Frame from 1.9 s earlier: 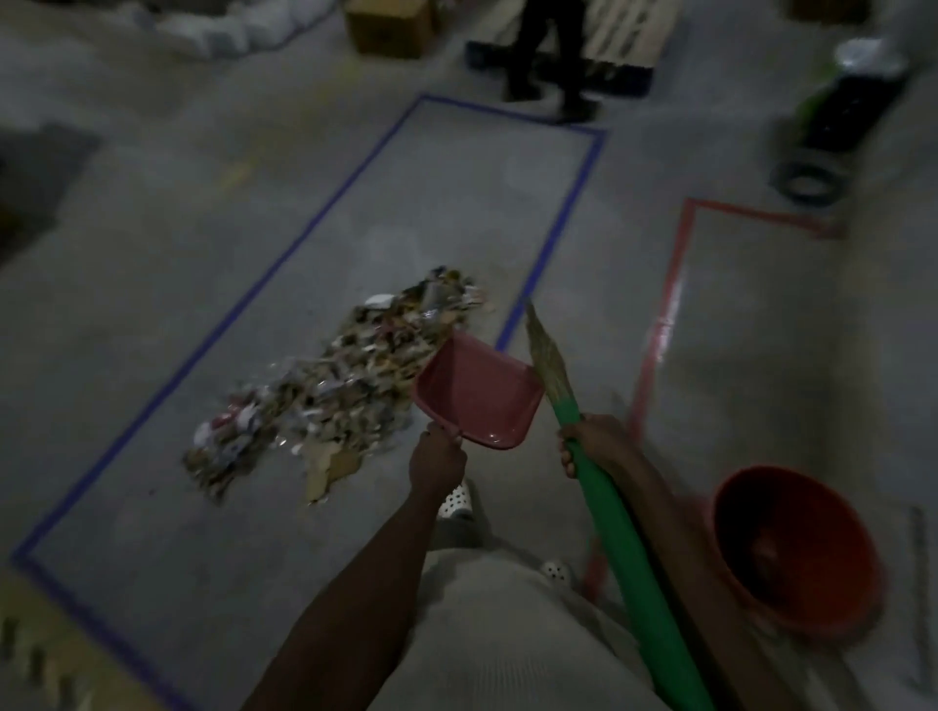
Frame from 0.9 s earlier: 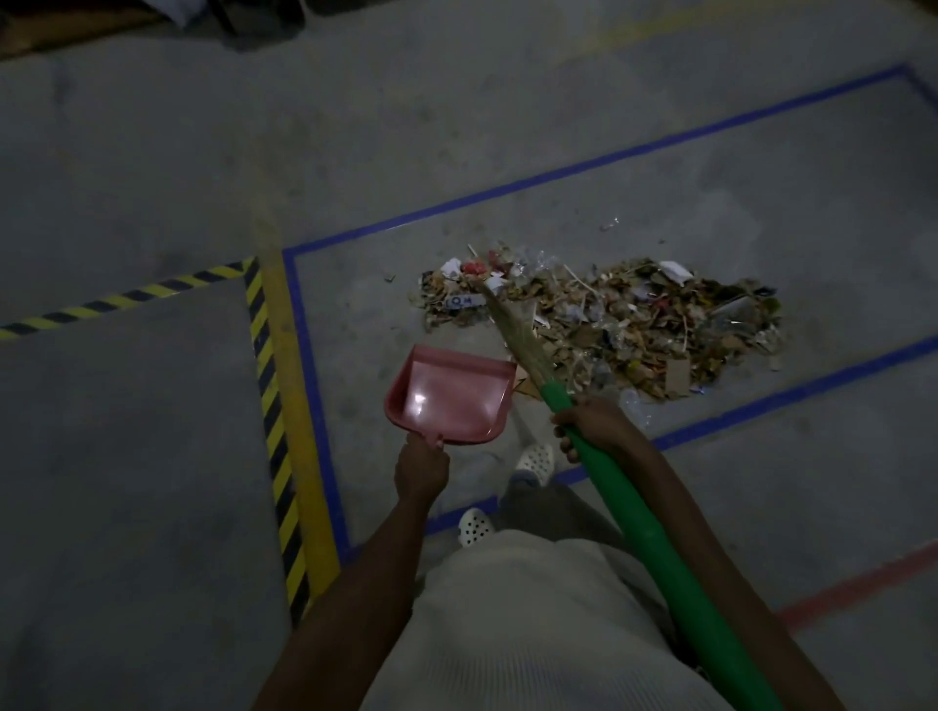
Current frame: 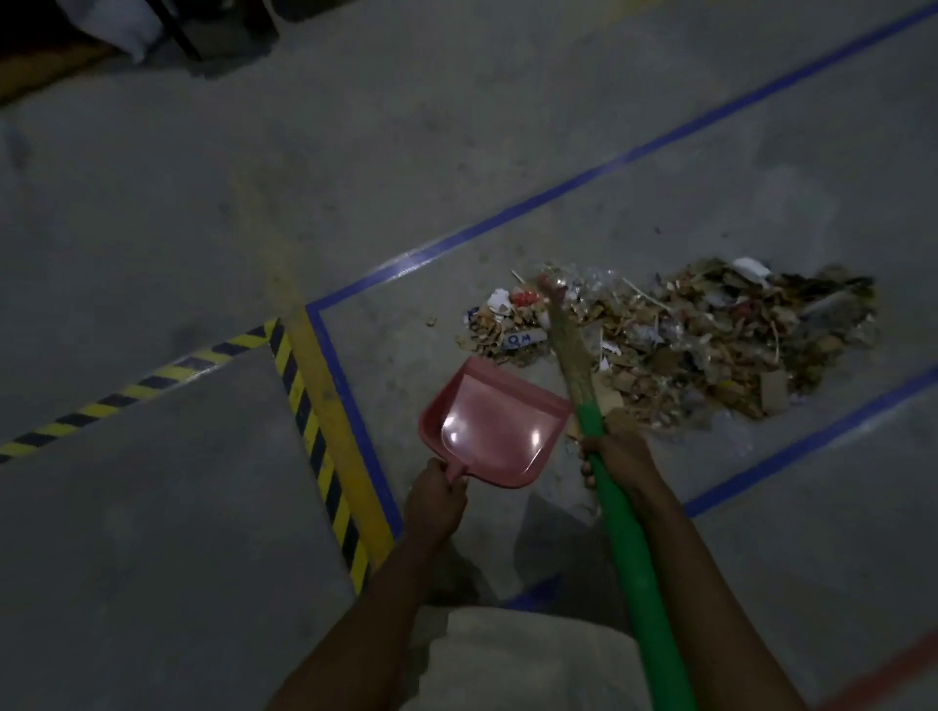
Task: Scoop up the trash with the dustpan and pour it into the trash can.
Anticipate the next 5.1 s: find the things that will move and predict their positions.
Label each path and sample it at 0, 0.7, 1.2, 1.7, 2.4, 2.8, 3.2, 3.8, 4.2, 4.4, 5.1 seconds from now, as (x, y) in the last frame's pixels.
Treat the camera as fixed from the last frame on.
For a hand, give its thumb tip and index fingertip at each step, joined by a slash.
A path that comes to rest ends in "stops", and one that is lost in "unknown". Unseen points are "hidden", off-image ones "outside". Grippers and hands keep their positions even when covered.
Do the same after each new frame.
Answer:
red plastic dustpan: (495, 424) (459, 383) (447, 372) (450, 373) (447, 380) (464, 367) (473, 358) (476, 349) (476, 347) (478, 348) (482, 352)
grass broom with green handle: (592, 428) (528, 412) (521, 388) (532, 402) (540, 411) (531, 407) (519, 426) (527, 392) (509, 394) (526, 392) (526, 402)
left hand: (463, 480)/(449, 475) (430, 406)/(419, 404) (423, 384)/(411, 382) (424, 393)/(416, 390) (419, 399)/(413, 381) (433, 378)/(430, 359) (441, 368)/(441, 349) (443, 354)/(443, 342) stops
right hand: (586, 454)/(583, 445) (514, 426)/(538, 414) (510, 399)/(533, 388) (521, 414)/(543, 402) (529, 422)/(551, 409) (521, 420)/(541, 405) (509, 445)/(528, 430) (520, 410)/(536, 390) (505, 416)/(518, 394) (520, 414)/(536, 393) (519, 425)/(535, 404)

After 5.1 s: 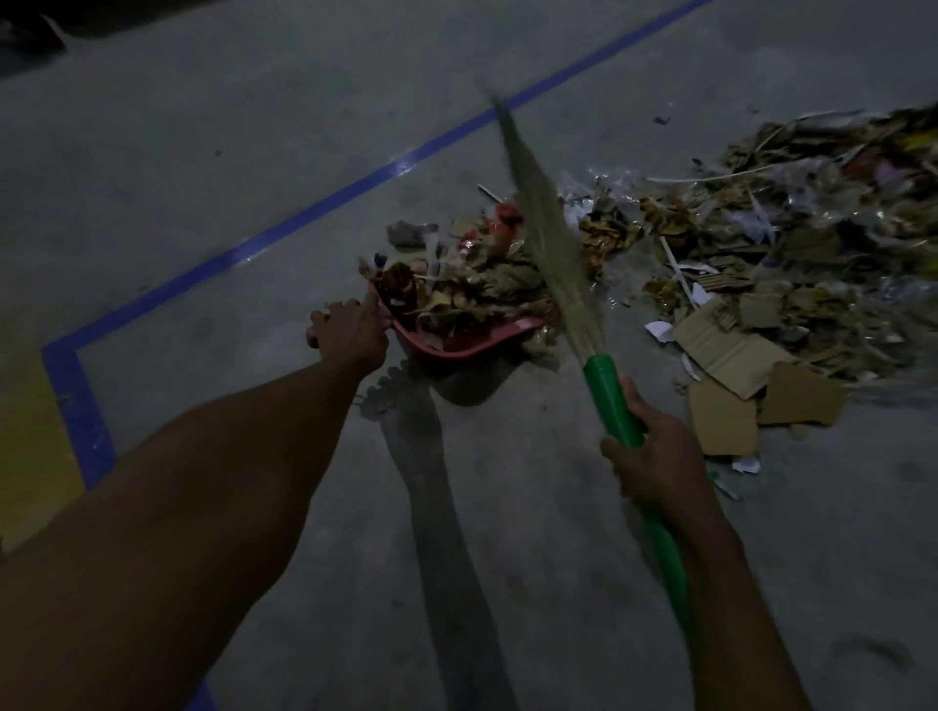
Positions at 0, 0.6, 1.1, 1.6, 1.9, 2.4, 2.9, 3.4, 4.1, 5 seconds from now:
red plastic dustpan: (451, 318) (453, 316) (456, 317) (523, 295) (538, 292) (522, 312) (526, 316) (516, 310) (553, 277) (602, 278)
grass broom with green handle: (604, 375) (601, 406) (556, 448) (681, 426) (689, 444) (738, 435) (649, 489) (671, 503) (710, 471) (678, 469)
bunch of cardboard and paper scraps: (466, 281) (456, 283) (460, 280) (519, 259) (537, 262) (529, 279) (541, 286) (532, 286) (540, 246) (580, 235)
left hand: (376, 334)/(369, 306) (378, 330)/(371, 302) (389, 332)/(383, 309) (438, 310)/(442, 279) (458, 307)/(461, 273) (441, 327)/(438, 304) (451, 321)/(450, 295) (433, 316)/(435, 288) (486, 283)/(491, 265) (548, 280)/(544, 260)
right hand: (607, 442)/(629, 370) (611, 486)/(631, 402) (564, 534)/(581, 444) (675, 516)/(718, 432) (675, 542)/(723, 455) (712, 529)/(779, 450) (629, 580)/(685, 498) (652, 599)/(709, 505) (690, 618)/(753, 480) (664, 584)/(719, 476)

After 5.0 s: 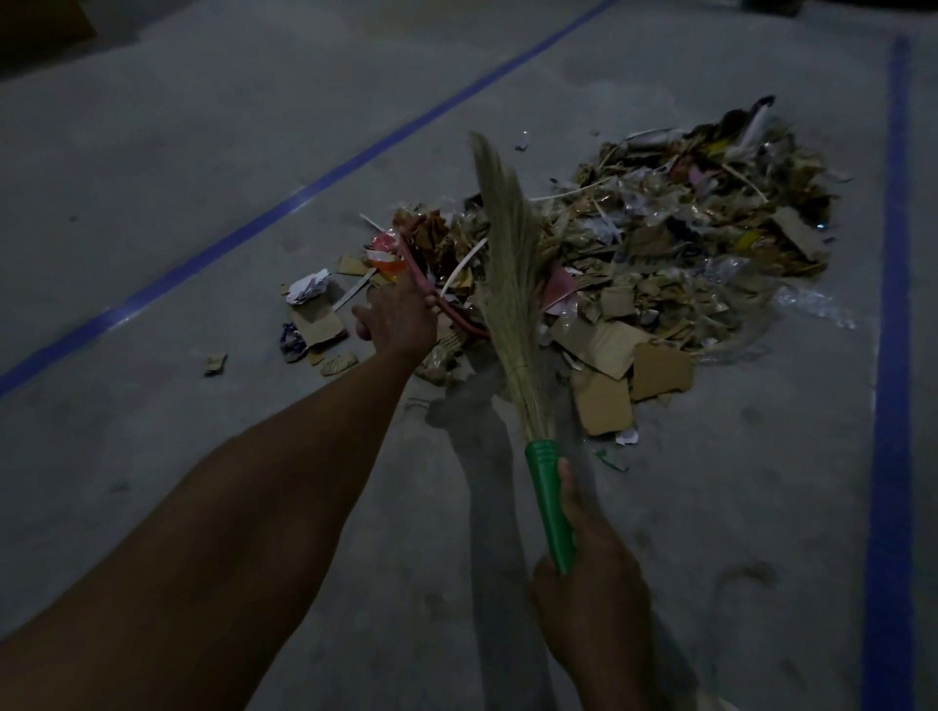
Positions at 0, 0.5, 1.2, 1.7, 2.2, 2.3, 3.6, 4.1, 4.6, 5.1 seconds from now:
red plastic dustpan: (469, 293) (522, 77) hidden hidden hidden hidden hidden hidden hidden hidden
grass broom with green handle: (542, 452) (770, 211) hidden hidden hidden hidden hidden hidden hidden hidden
bunch of cardboard and paper scraps: (457, 257) (515, 34) hidden hidden hidden hidden hidden hidden hidden hidden
left hand: (420, 302)/(414, 284) (483, 115)/(458, 110) unknown
right hand: (546, 559)/(574, 450) (859, 378)/(822, 213) unknown

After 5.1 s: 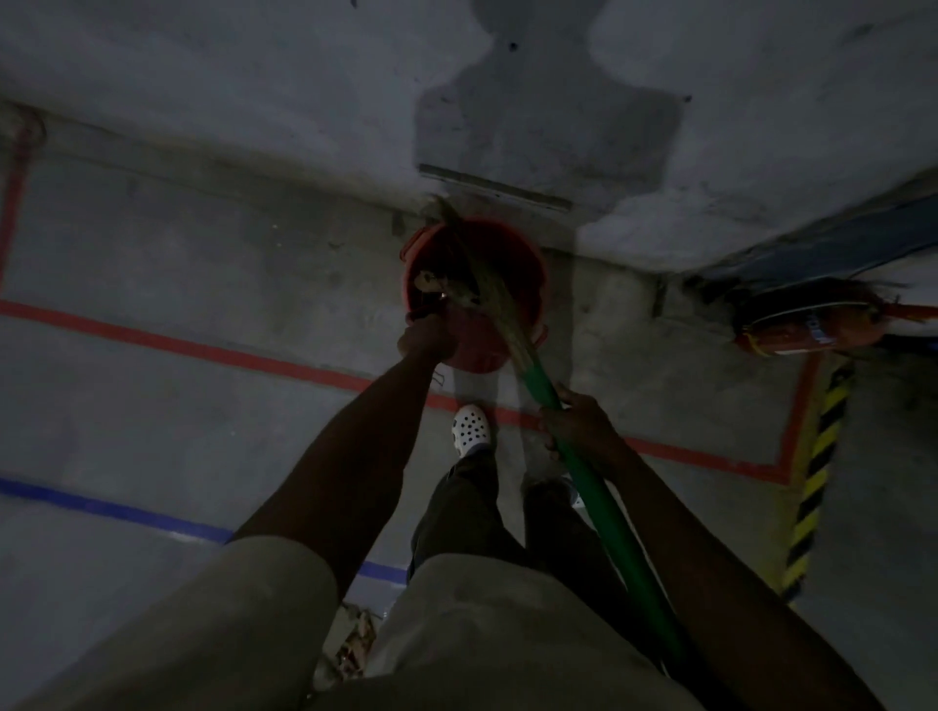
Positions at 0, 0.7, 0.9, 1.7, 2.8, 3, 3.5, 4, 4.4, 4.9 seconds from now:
red plastic dustpan: (466, 315) (467, 342) (470, 358) (486, 690) outside outside outside outside outside outside
grass broom with green handle: (542, 387) (553, 381) (556, 383) (531, 616) outside outside outside outside outside outside
left hand: (449, 340)/(439, 328) (440, 357)/(433, 354) (441, 379)/(430, 375) outside outside outside outside outside outside outside
right hand: (544, 414)/(556, 382) (556, 403)/(550, 393) (560, 408)/(553, 402) (553, 637)/(525, 626) outside outside outside outside outside outside

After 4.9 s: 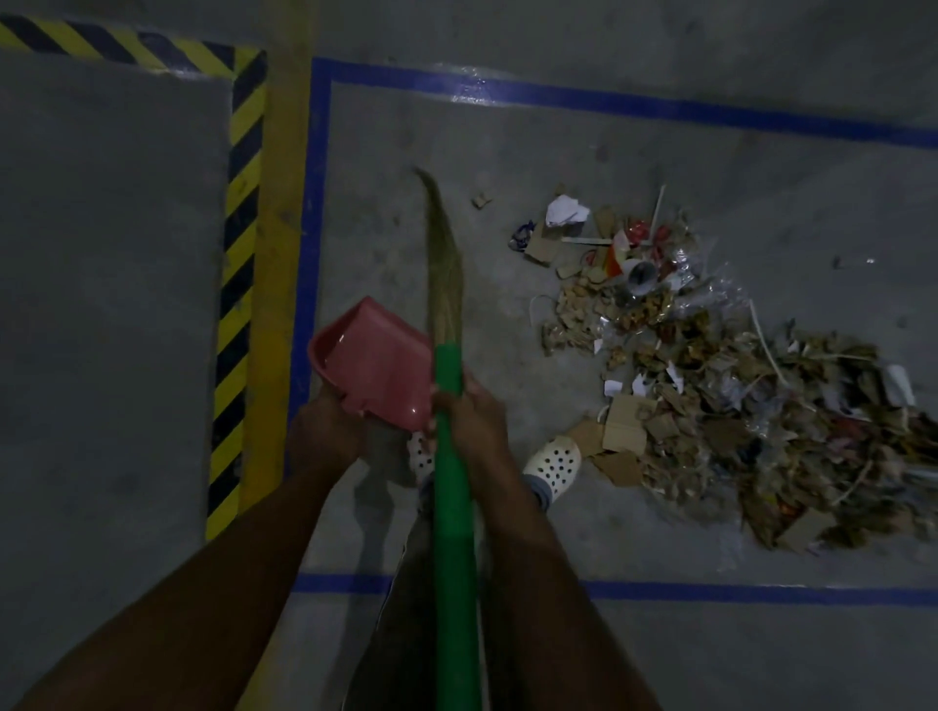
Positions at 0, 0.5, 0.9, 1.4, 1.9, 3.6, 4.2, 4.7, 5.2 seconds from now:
red plastic dustpan: (377, 364) (405, 340) (427, 348) (451, 317) (477, 294) (462, 359) (520, 328) (527, 342) (534, 350)
grass broom with green handle: (447, 374) (460, 395) (525, 332) (522, 295) (569, 299) (578, 477) (620, 435) (623, 465) (640, 456)
left hand: (362, 400)/(349, 394) (379, 389)/(369, 374) (391, 390)/(384, 375) (441, 374)/(424, 355) (447, 343)/(438, 326) (434, 391)/(423, 379) (488, 356)/(476, 341) (498, 374)/(482, 356) (506, 386)/(489, 372)
right hand: (443, 388)/(448, 372) (447, 417)/(443, 398) (511, 342)/(518, 332) (501, 307)/(515, 286) (539, 315)/(543, 298) (571, 511)/(586, 489) (605, 462)/(627, 441) (613, 489)/(625, 473) (629, 486)/(633, 463)

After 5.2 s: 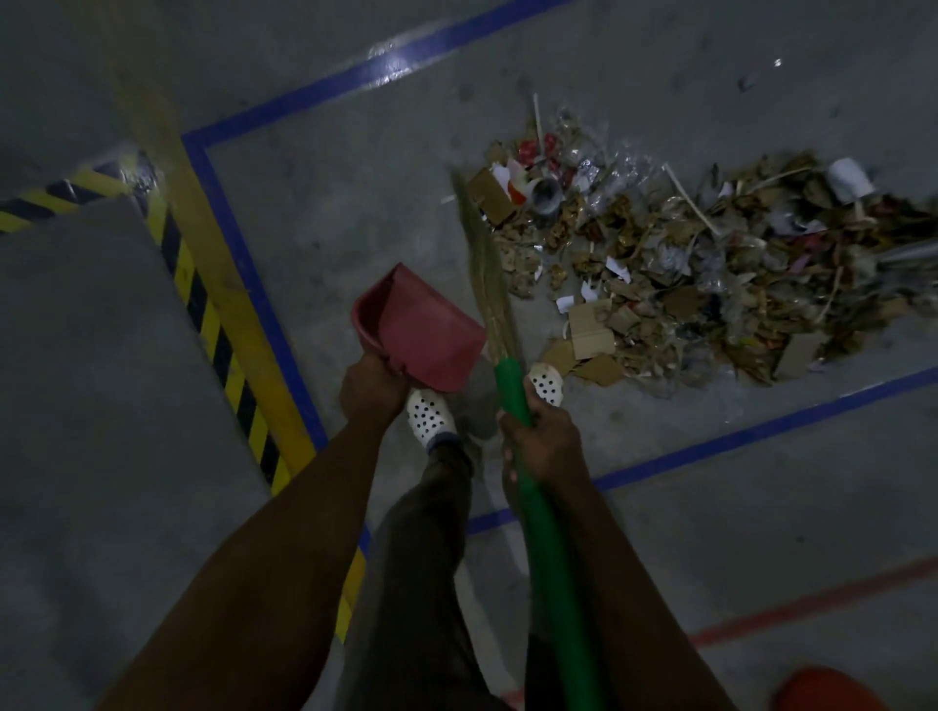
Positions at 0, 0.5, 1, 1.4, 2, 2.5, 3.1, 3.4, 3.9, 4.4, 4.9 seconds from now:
red plastic dustpan: (416, 328) (384, 274) (398, 166) (388, 76) (405, 103) (421, 113) (419, 66) (416, 70) (462, 120) (470, 143) (467, 136)
grass broom with green handle: (511, 384) (476, 328) (442, 291) (398, 231) (359, 229) (379, 234) (387, 231) (387, 221) (383, 219) (377, 185) (387, 217)
left hand: (401, 368)/(389, 361) (339, 315)/(336, 295) (327, 182)/(339, 154) (309, 68)/(329, 46) (355, 74)/(371, 61) (395, 79)/(396, 65) outside (384, 4)/(387, 6) (440, 60)/(451, 62) (457, 95)/(474, 96) (441, 89)/(457, 84)
right hand: (503, 413)/(514, 390) (451, 369)/(481, 331) (412, 293)/(437, 288) (364, 226)/(386, 231) (337, 203)/(358, 238) (352, 216)/(370, 238) (366, 216)/(387, 240) (362, 208)/(382, 229) (357, 206)/(383, 230) (347, 172)/(377, 198) (357, 205)/(384, 228)

